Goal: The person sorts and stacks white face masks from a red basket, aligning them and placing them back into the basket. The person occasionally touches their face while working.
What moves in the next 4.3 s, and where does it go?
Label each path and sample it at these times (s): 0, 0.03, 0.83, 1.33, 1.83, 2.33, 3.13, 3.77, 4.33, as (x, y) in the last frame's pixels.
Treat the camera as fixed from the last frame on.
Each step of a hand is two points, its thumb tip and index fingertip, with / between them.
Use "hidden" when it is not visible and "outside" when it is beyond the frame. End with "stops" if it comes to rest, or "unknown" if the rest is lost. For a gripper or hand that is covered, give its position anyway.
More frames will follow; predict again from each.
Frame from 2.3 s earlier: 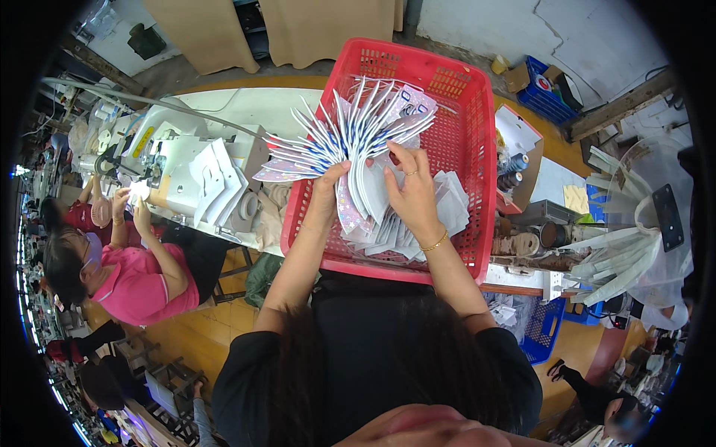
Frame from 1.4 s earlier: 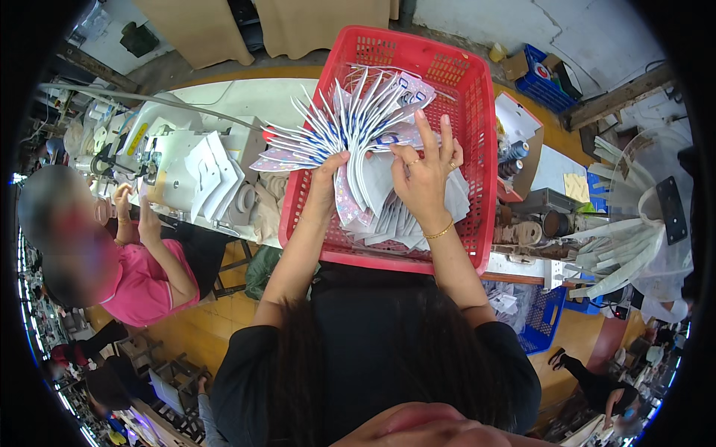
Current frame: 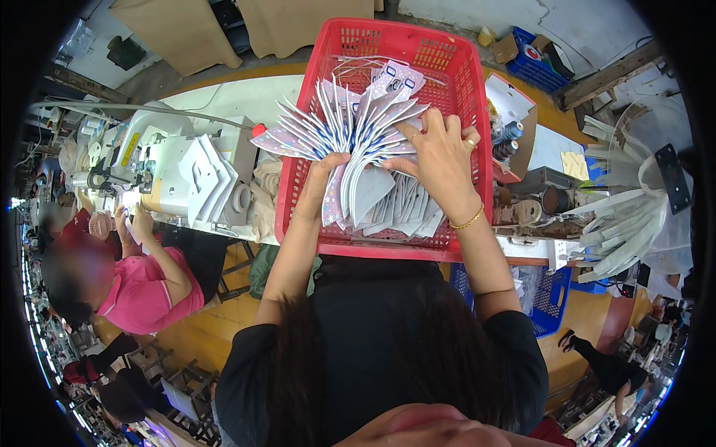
large bundle of pink and white printed pieces: (347, 145) (347, 145) (344, 144) (307, 124) (266, 138) (273, 147) (269, 134) (317, 122) (298, 137)
white tying strip: hidden hidden hidden hidden hidden (362, 59) (437, 10) (430, 77) (421, 139)
left hand: (344, 155)/(363, 155) (343, 155)/(363, 154) (347, 154)/(357, 142) (310, 139)/(317, 123) (260, 147)/(283, 131) (273, 160)/(287, 151) (265, 140)/(287, 127) (310, 128)/(327, 113) (294, 141)/(306, 123)
right hand: (391, 163)/(406, 129) (391, 164)/(406, 132) (388, 170)/(386, 119) (465, 73)/(485, 54) (422, 64)/(423, 61) (347, 71)/(346, 71) outside (384, 91)/(378, 87) (450, 160)/(454, 163)

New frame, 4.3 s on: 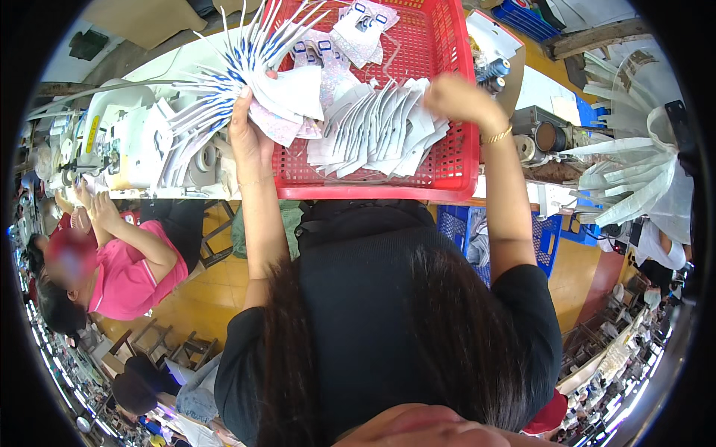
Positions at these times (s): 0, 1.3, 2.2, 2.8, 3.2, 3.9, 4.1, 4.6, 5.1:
large bundle of pink and white printed pieces: (252, 84) (305, 86) (355, 91) (369, 82) (379, 109) (373, 110) (376, 107) (374, 106) (379, 111)
white tying strip: (394, 76) (432, 85) hidden hidden hidden hidden hidden hidden hidden
left hand: (246, 88)/(261, 69) (293, 90)/(310, 77) (356, 96)/(367, 92) (372, 78)/(391, 83) (386, 100)/(406, 107) (380, 108)/(395, 107) (386, 98)/(397, 100) (378, 97)/(393, 104) (371, 144)/(372, 135)
right hand: (428, 96)/(433, 101) (440, 99)/(433, 87) (381, 108)/(379, 103) (412, 101)/(414, 103) (401, 114)/(419, 120) (378, 147)/(398, 111) (381, 141)/(396, 106) (381, 134)/(401, 110) (386, 126)/(405, 113)

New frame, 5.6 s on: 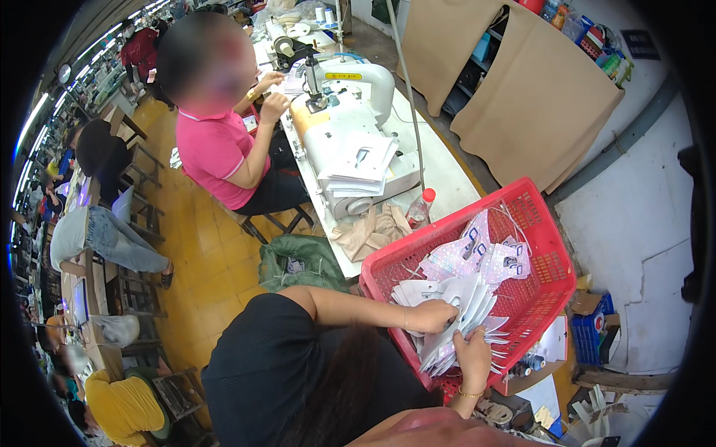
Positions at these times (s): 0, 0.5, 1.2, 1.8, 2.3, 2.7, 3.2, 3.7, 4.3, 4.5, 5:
large bundle of pink and white printed pieces: (463, 322) (462, 323) (462, 326) (469, 332) (472, 333) (466, 331) (468, 332) (471, 332) (463, 331) (467, 336) (464, 328)
white tying strip: hidden hidden hidden hidden hidden (468, 310) (465, 319) (463, 318) (458, 326) (466, 324) (460, 320)
left hand: (439, 328)/(447, 323) (442, 333)/(446, 320) (425, 332)/(423, 331) (468, 335)/(465, 339) (463, 341)/(473, 330) (462, 323)/(462, 320) (458, 321)/(462, 316) (465, 322)/(474, 324) (445, 312)/(440, 304) (469, 310)/(456, 310) (465, 310)/(456, 310)
right hand: (458, 333)/(471, 339) (454, 337)/(469, 338) (454, 339)/(467, 341) (468, 350)/(472, 343) (488, 331)/(493, 323) (480, 330)/(488, 317) (458, 341)/(465, 334) (471, 334)/(475, 326) (465, 349)/(467, 348) (470, 342)/(471, 339) (466, 324)/(457, 333)

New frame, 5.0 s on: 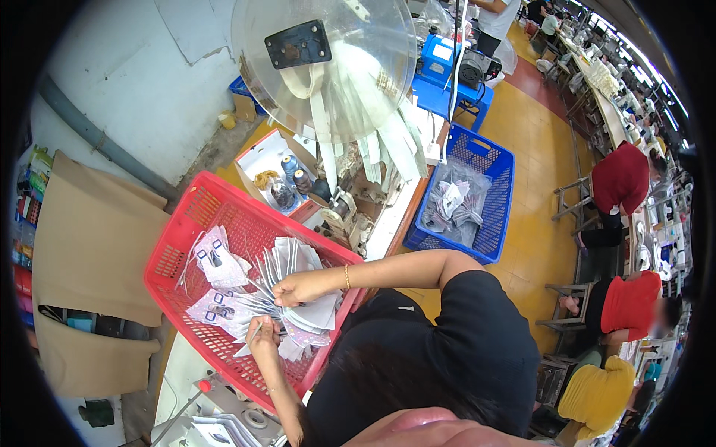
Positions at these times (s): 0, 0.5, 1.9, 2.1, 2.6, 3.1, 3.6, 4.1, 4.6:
large bundle of pink and white printed pieces: (282, 302) (281, 300) (284, 301) (284, 302) (285, 302) (284, 303) (279, 298) (313, 280) (472, 198)
white tying strip: (276, 312) (261, 312) (273, 306) (274, 306) (285, 314) hidden hidden hidden hidden
left hand: (265, 314)/(270, 320) (275, 313)/(273, 314) (273, 311)/(267, 302) (273, 312)/(268, 303) (278, 331)/(278, 326) (281, 430)/(371, 396) outside outside (381, 442)/(395, 423)
right hand: (276, 305)/(289, 305) (262, 316)/(259, 309) (283, 306)/(280, 303) (285, 306)/(284, 301) (294, 302)/(293, 298) (319, 348)/(286, 324) (310, 323)/(279, 311) (402, 241)/(359, 221) (509, 161)/(513, 152)

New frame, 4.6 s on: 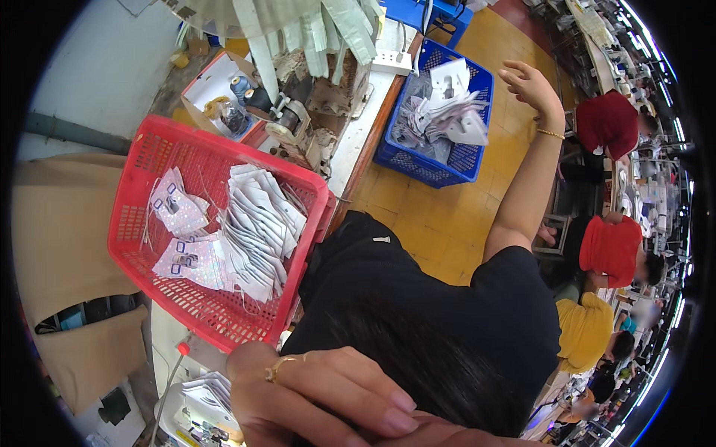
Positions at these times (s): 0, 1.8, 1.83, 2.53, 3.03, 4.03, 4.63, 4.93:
medium stack of pink and white printed pieces: (195, 260) (197, 259) (197, 260) (144, 236) (175, 276) (182, 256) (172, 244) (173, 259)
left hand: outside/(359, 444) (212, 269)/(210, 280) (213, 269)/(210, 281) (158, 298)/(157, 290) (187, 266)/(180, 259) (180, 264)/(181, 247) (200, 246)/(195, 243) (203, 254)/(188, 242)
right hand: (496, 73)/(500, 66) (210, 253)/(213, 242) (211, 254)/(211, 244) (160, 224)/(146, 216) (188, 238)/(180, 226) (202, 271)/(183, 256) (189, 249)/(180, 237) (188, 254)/(185, 238)

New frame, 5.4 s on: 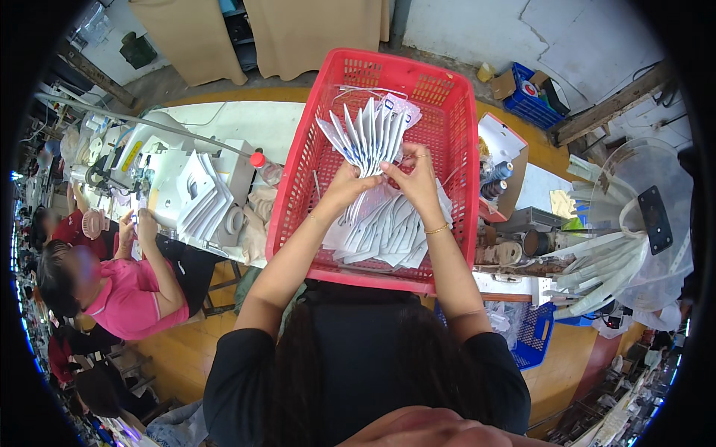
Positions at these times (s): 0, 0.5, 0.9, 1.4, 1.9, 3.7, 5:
medium stack of pink and white printed pieces: (367, 148) (370, 156) (379, 159) (375, 164) (386, 160) (315, 146) (315, 146)
small stack of pink and white printed pieces: (399, 113) (399, 113) (399, 113) (399, 113) (399, 113) (390, 121) (386, 125)
left hand: (379, 179)/(380, 158) (380, 184)/(376, 156) (376, 175)/(377, 161) (369, 176)/(375, 170) (394, 206)/(389, 172) (332, 147)/(333, 144) (331, 145)/(333, 153)
right hand: (384, 164)/(402, 147) (388, 155)/(412, 155) (408, 155)/(418, 146) (404, 159)/(406, 146) (376, 166)/(406, 140) (353, 129)/(358, 129) (385, 144)/(388, 149)

